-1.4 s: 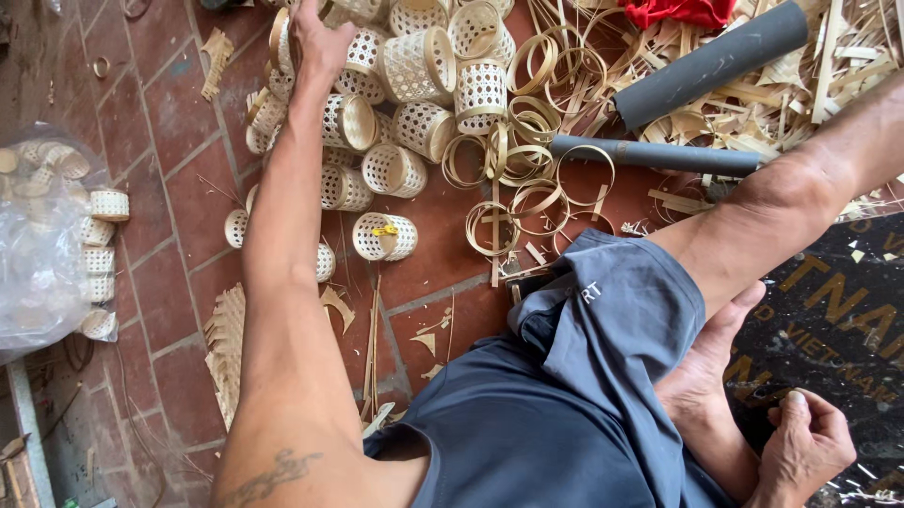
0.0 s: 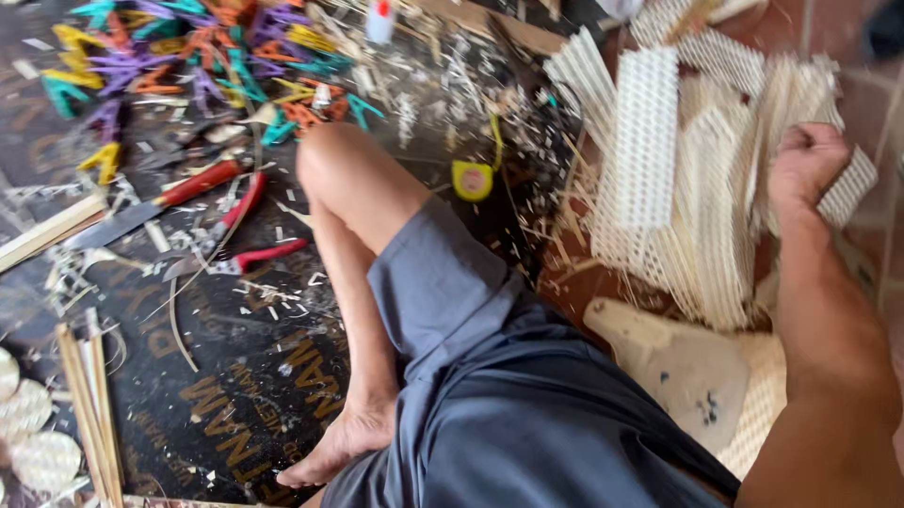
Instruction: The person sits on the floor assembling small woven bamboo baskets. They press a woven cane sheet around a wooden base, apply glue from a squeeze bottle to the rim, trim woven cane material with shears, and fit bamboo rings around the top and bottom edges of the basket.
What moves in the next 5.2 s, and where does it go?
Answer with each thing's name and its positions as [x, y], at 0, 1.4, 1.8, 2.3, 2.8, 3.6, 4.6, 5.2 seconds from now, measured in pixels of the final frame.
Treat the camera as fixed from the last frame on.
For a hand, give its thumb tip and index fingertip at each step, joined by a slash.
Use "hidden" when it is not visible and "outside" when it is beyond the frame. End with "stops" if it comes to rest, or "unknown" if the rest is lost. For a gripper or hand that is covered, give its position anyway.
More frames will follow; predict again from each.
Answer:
woven cane strip: [646, 137] [326, 205] [283, 400] outside [246, 446] [271, 361] [294, 396] [327, 404]
dark metal shears: [520, 71] [520, 71] [520, 71] [520, 71] [520, 71] [404, 198] [287, 333] [286, 323]
left hand: [230, 424]/[223, 417] [299, 314]/[265, 296] [268, 424]/[253, 411] [266, 452]/[248, 445] [275, 400]/[264, 378] [218, 382]/[207, 361] [238, 415]/[229, 391] [265, 402]/[263, 374]
right hand: [798, 121]/[787, 117] [357, 194]/[351, 188] [263, 329]/[258, 333] [287, 223]/[281, 219] [597, 118]/[595, 108] [434, 244]/[399, 214] [343, 366]/[305, 355] [340, 356]/[328, 348]

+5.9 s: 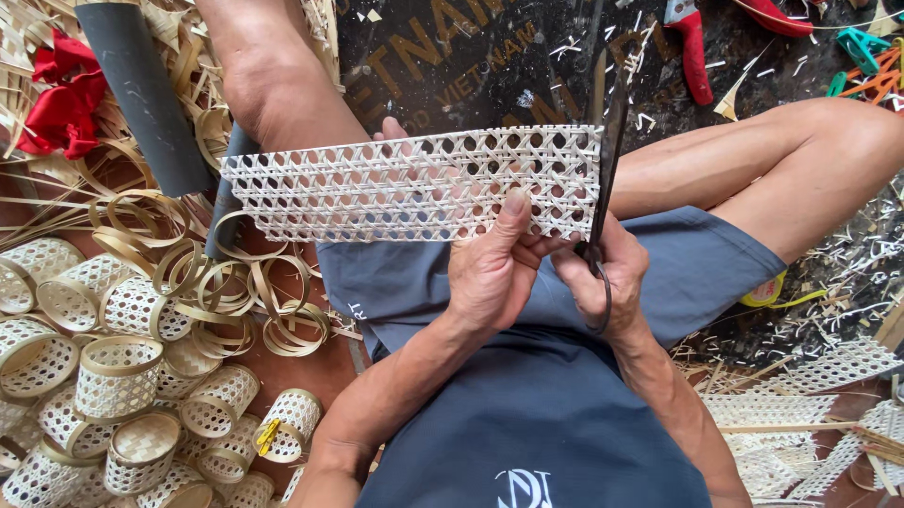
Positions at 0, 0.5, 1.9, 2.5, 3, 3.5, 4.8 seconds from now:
woven cane strip: [414, 185] [423, 191] [439, 202] [313, 168] [333, 170] [330, 181] [305, 176]
left hand: [512, 199]/[529, 175] [524, 209]/[538, 187] [416, 229]/[459, 175] [255, 151]/[230, 111] [348, 232]/[358, 185] [312, 226]/[285, 196] [310, 200]/[322, 179]
right hand: [564, 249]/[566, 210] [570, 248]/[575, 199] [535, 351]/[518, 315] [348, 183]/[346, 161] [353, 121]/[339, 134] [342, 166]/[330, 133] [314, 215]/[285, 138]

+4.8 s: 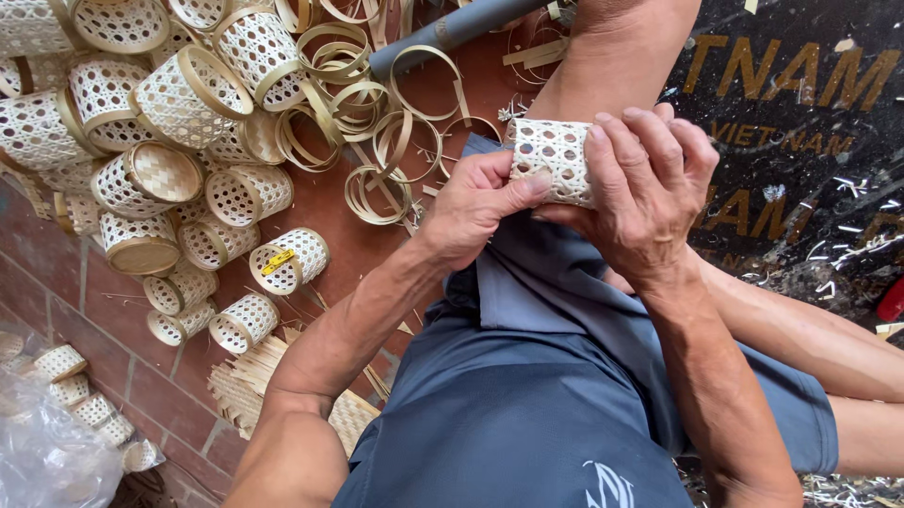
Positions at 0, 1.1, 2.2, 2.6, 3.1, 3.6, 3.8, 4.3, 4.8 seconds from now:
woven cane strip: [562, 164] [536, 158] [490, 166] [473, 173] [438, 184] [563, 202] [613, 218] [607, 193] [577, 198]
bamboo ring: [425, 82] [425, 82] [425, 82] [425, 82] [421, 13] [660, 188] [657, 214] [614, 198] [570, 192]
left hand: [541, 183]/[562, 171] [571, 194]/[582, 161] [522, 192]/[507, 113] [532, 222]/[480, 120] [493, 240]/[429, 137] [578, 241]/[536, 143] [615, 246]/[579, 154] [615, 221]/[570, 135] [590, 225]/[553, 154]
right hand: [539, 203]/[595, 128] [573, 192]/[577, 135] [525, 199]/[563, 114] [524, 43]/[521, 9] outside [724, 169]/[759, 118] [728, 215]/[754, 185] [677, 209]/[696, 157] [614, 187]/[605, 165]

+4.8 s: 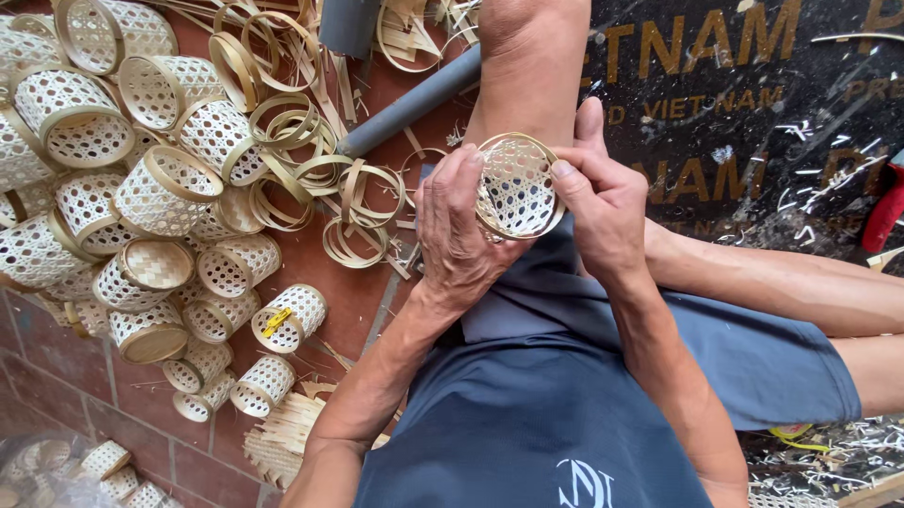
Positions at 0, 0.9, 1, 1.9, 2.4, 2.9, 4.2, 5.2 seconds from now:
woven cane strip: [513, 189] [496, 154] [492, 156] [719, 146] [735, 165] [735, 165] [735, 165] [726, 175]
bamboo ring: [518, 185] [517, 150] [515, 151] [724, 143] [721, 135] hidden hidden hidden
bamboo ring: [410, 38] [410, 38] [410, 38] [408, 12] outside [728, 241] [779, 229] [757, 176]
left hand: [540, 212]/[477, 155] [544, 202]/[451, 108] [542, 193]/[458, 111] [410, 50]/[409, 39] [415, 13]/[422, 15] [632, 239]/[646, 241] [708, 216]/[738, 188] [733, 142]/[769, 110]
right hand: [555, 171]/[542, 152] [511, 204]/[514, 185] [511, 206]/[515, 186] [770, 121]/[763, 107] [854, 156]/[857, 141] [805, 268]/[801, 229] [816, 252]/[811, 235] [796, 174]/[806, 165]

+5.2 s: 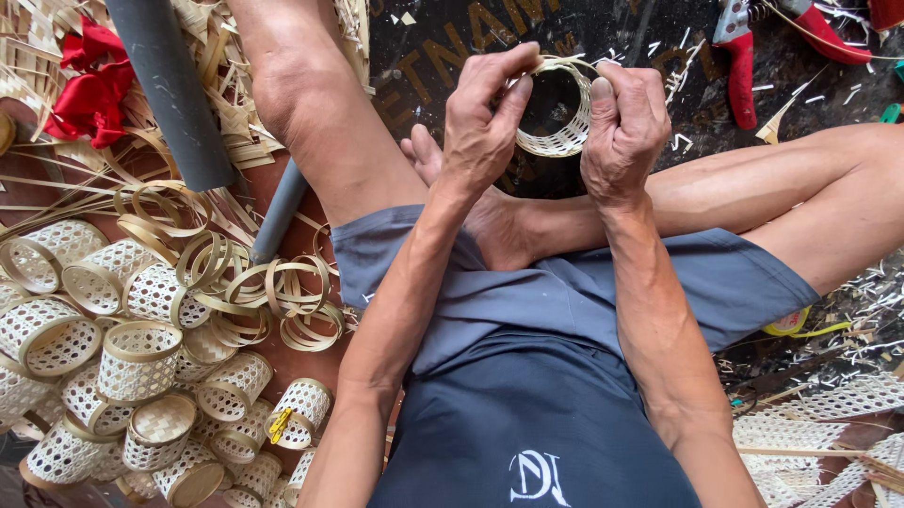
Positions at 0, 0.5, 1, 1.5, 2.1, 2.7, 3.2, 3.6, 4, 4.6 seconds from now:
left hand: [528, 81]/[532, 40] [534, 65]/[538, 32] [520, 81]/[533, 23] [530, 71]/[533, 59] [516, 73]/[514, 79] [526, 62]/[523, 76] [532, 66]/[527, 77] stops
right hand: [598, 79]/[603, 67] [598, 74]/[594, 68] [561, 82]/[583, 33] [583, 70]/[583, 62] [572, 67]/[574, 60] [574, 78]/[578, 58] [573, 80]/[585, 80] [567, 71]/[567, 69] [573, 73]/[582, 65] [581, 79]/[580, 36]

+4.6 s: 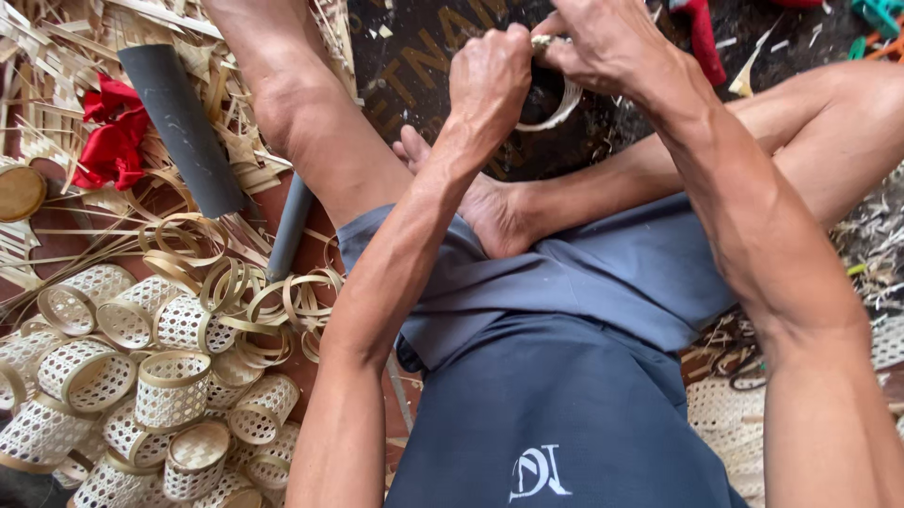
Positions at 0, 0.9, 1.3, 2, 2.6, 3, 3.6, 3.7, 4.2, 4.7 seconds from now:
woven cane strip: [544, 85] [550, 89] [550, 95] [544, 103] [545, 105] [546, 119] [537, 98] stops
bamboo ring: [544, 83] [550, 89] [550, 95] [544, 103] [545, 105] [546, 119] [537, 93] stops
left hand: [514, 45]/[511, 54] [522, 50]/[518, 62] [519, 52]/[513, 67] [511, 59]/[506, 75] [533, 63]/[513, 78] [498, 86]/[467, 52] [488, 85]/[484, 65] [503, 82]/[491, 62] [499, 53]/[500, 47] [508, 57]/[512, 56]
right hand: [557, 42]/[549, 3] [571, 91]/[571, 70] [555, 111]/[565, 88] [564, 88]/[588, 75] [579, 82]/[586, 84] [567, 101]/[605, 63] [576, 93]/[561, 101] [565, 90]/[556, 113] [553, 64]/[562, 40] [549, 70]/[548, 40]

